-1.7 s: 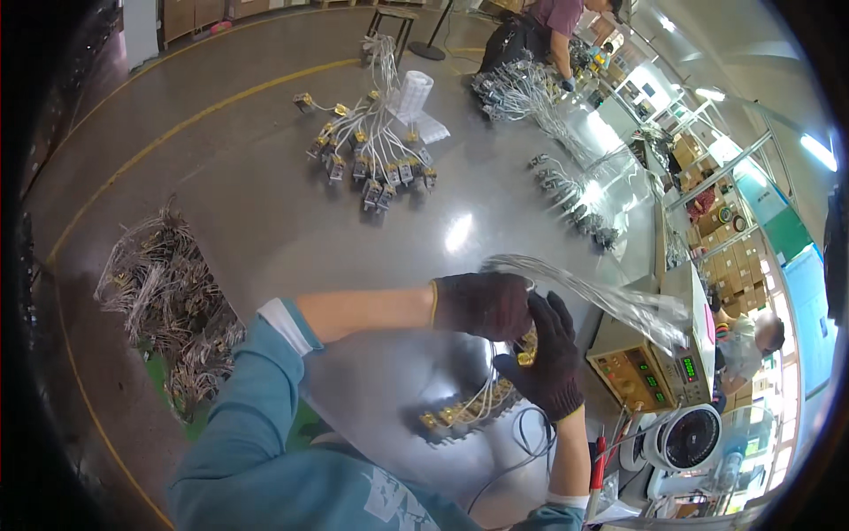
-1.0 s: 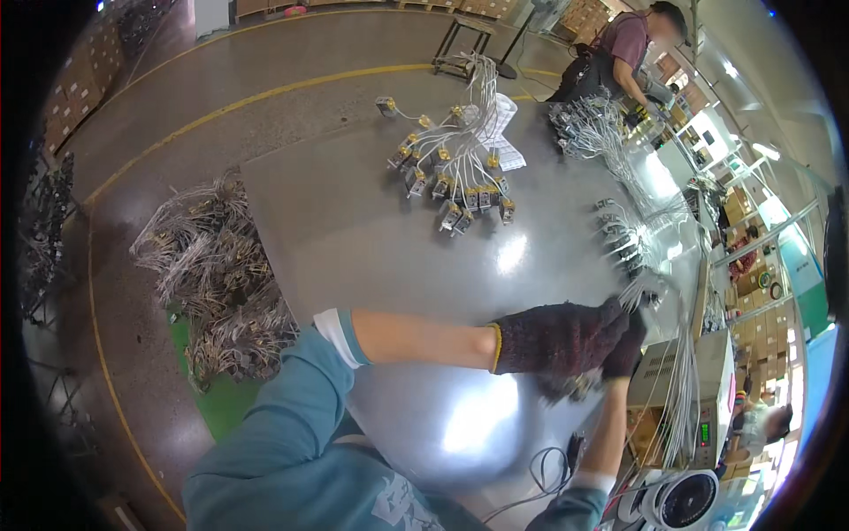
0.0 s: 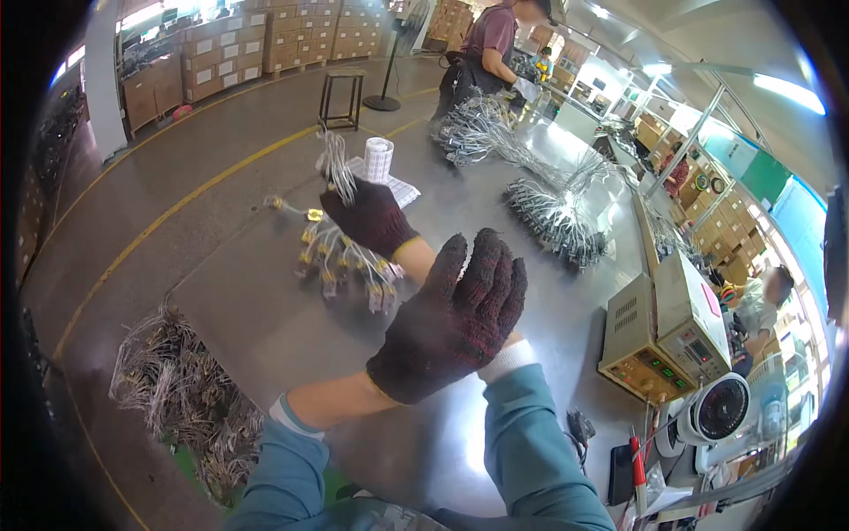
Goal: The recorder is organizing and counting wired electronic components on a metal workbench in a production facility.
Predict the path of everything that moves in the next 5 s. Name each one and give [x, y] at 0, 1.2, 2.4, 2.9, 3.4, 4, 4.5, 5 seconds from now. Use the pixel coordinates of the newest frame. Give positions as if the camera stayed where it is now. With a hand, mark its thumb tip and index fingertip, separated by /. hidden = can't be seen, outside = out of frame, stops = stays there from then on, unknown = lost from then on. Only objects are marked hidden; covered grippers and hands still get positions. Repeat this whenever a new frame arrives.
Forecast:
bundle of grey components with white wires: [345, 236] [485, 382] [425, 324] [480, 348] [487, 354] [492, 356] [487, 355] [480, 347]
left hand: [484, 311]/[509, 266] [550, 393]/[578, 333] [351, 369]/[372, 356] [383, 333]/[404, 326] [436, 267]/[443, 261] [443, 270]/[455, 261] [448, 270]/[459, 259] [449, 273]/[459, 263]
right hand: [328, 198]/[336, 187] [432, 406]/[426, 383] [362, 385]/[361, 349] [421, 390]/[418, 367] [547, 416]/[556, 382] [521, 428]/[527, 391] [495, 443]/[497, 412] [544, 410]/[549, 395]

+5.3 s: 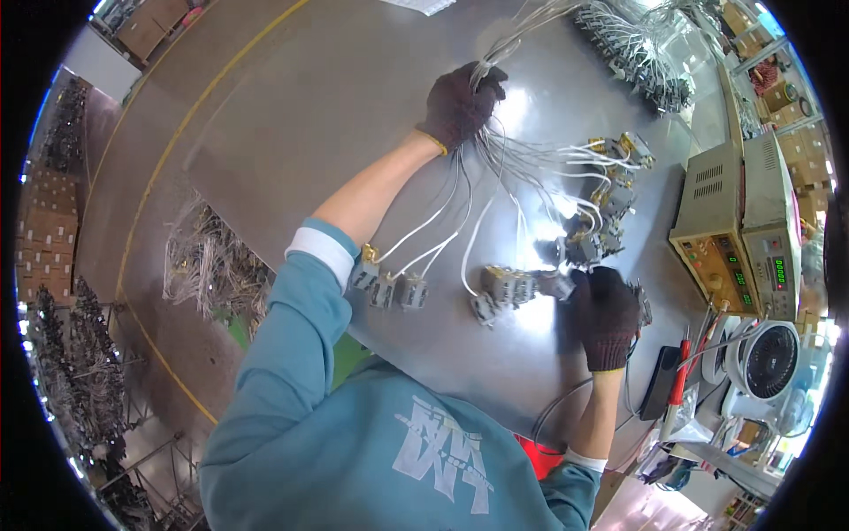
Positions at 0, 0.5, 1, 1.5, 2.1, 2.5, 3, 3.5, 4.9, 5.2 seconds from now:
bundle of grey components with white wires: [517, 192] [508, 190] [493, 189] [490, 204] [488, 198] [492, 196] [490, 210] [495, 213] [479, 227] [456, 226]
left hand: [487, 88]/[501, 81] [471, 94]/[485, 82] [463, 95]/[480, 83] [460, 96]/[469, 88] [473, 98]/[479, 92] [474, 98]/[481, 92] [479, 113]/[495, 101] [484, 109]/[498, 99] [500, 118]/[516, 109] [464, 115]/[485, 110]
right hand: [578, 280]/[585, 276] [563, 257]/[605, 235] [550, 293]/[571, 270] [576, 254]/[578, 251] [564, 231]/[587, 184] [570, 246]/[580, 208] [618, 261]/[628, 237] [622, 232]/[637, 197] [622, 250]/[606, 216] [585, 235]/[564, 206]

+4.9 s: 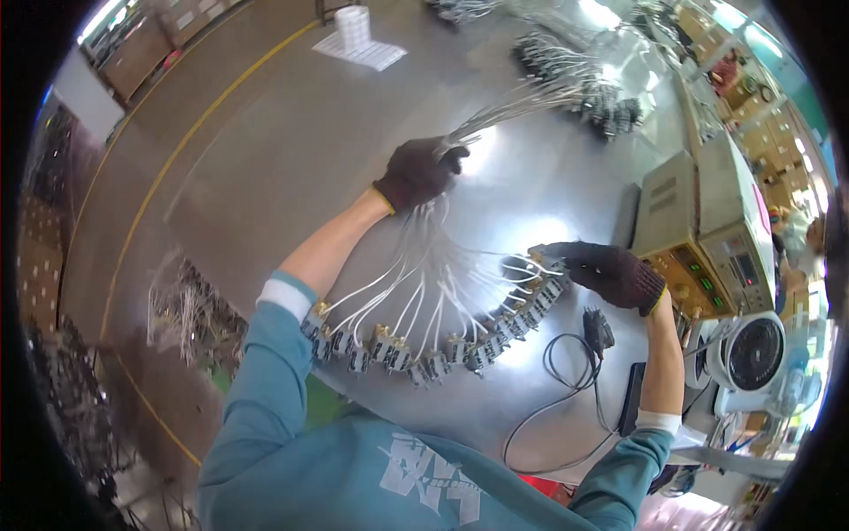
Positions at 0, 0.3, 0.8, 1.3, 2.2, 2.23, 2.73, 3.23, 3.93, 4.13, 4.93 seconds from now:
bundle of grey components with white wires: [431, 272] [409, 274] [415, 268] [416, 268] [436, 267] [434, 268] [429, 271] [432, 264] [423, 265] [416, 268] [437, 281]
left hand: [444, 165]/[459, 155] [410, 167]/[430, 159] [406, 167]/[427, 161] [412, 168]/[428, 165] [434, 170]/[453, 161] [431, 170]/[450, 162] [429, 173]/[448, 165] [428, 171]/[447, 161] [426, 172]/[442, 158] [411, 187]/[414, 165] [455, 297]/[496, 236]
right hand: [572, 274]/[551, 245] [534, 266]/[511, 242] [513, 225]/[492, 198] [539, 254]/[533, 217] [525, 212]/[504, 193] [525, 218]/[504, 198] [533, 256]/[520, 226] [545, 251]/[551, 250] [533, 241]/[527, 231] [533, 235]/[528, 221] [542, 233]/[538, 215]

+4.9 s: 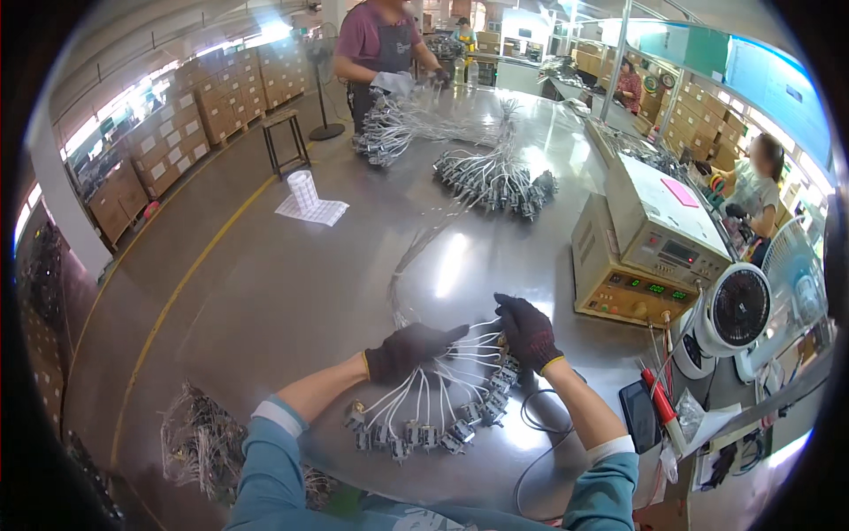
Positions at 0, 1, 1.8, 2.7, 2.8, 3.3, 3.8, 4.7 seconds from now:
black test probe with cable: hidden hidden [580, 354] [547, 341] [548, 342] [547, 351] [547, 352] [540, 367]
left hand: [445, 383]/[465, 325] [429, 367]/[470, 337] stops
right hand: [504, 311]/[498, 298] [571, 358]/[578, 335] [573, 362]/[578, 347] [552, 348]/[544, 332] [553, 349]/[545, 333] [547, 351]/[542, 336] [551, 358]/[541, 339] [545, 373]/[536, 353]

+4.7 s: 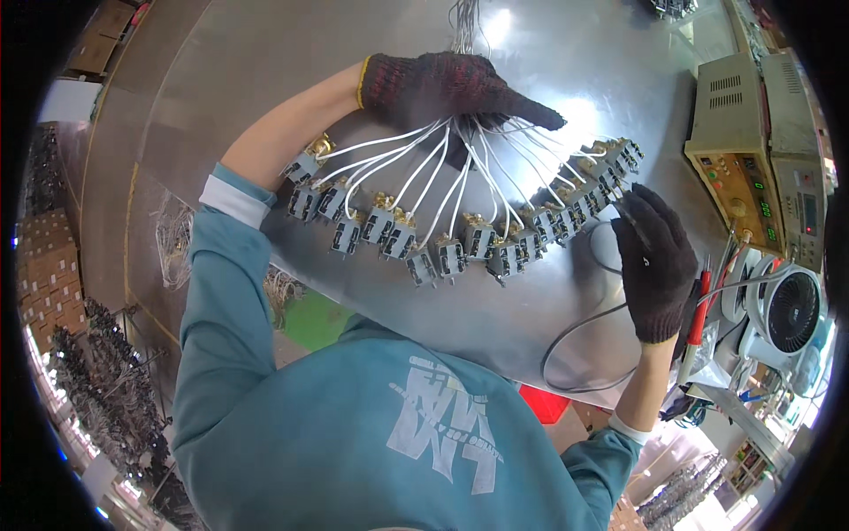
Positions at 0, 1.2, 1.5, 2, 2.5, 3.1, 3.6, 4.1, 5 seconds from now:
bundle of grey components with white wires: [462, 157] [468, 155] [469, 155] [474, 152] [486, 153] [493, 149] [495, 151] [500, 147] [502, 141]
black test probe with cable: [630, 223] [617, 248] [601, 252] [614, 240] [607, 229] [609, 235] [597, 237] [587, 227] [579, 243]
left hand: [470, 146]/[550, 120] [476, 129]/[557, 114] [485, 127]/[564, 117] [497, 108]/[567, 106] [492, 122]/[564, 93] [483, 114]/[559, 78] [490, 110]/[555, 71] [499, 114]/[552, 62] [497, 116]/[542, 55]
right hand: [626, 230]/[632, 199] [606, 254]/[612, 227] [593, 254]/[599, 231] [597, 248]/[606, 223] [601, 241]/[601, 214] [603, 244]/[607, 217] [597, 249]/[600, 225] [585, 234]/[587, 208] [580, 261]/[580, 231]

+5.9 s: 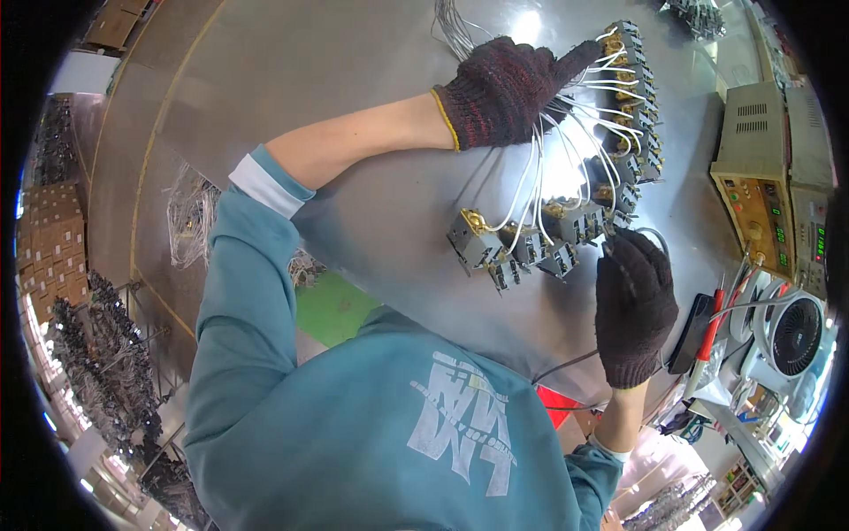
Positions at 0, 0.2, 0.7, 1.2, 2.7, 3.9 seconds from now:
bundle of grey components with white wires: [568, 135] [567, 135] [571, 136] [571, 136] [572, 145] [600, 142]
black test probe with cable: [614, 250] [614, 242] [616, 244] [610, 258] [578, 283] [606, 269]
left hand: [555, 117]/[590, 47] [558, 115]/[592, 45] [554, 117]/[591, 46] [554, 117]/[590, 44] [562, 118]/[591, 56] [511, 258]/[594, 226]
right hand: [611, 267]/[617, 242] [613, 268]/[614, 243] [615, 264]/[620, 242] [604, 274]/[613, 252] [579, 310]/[582, 293] [610, 299]/[612, 281]

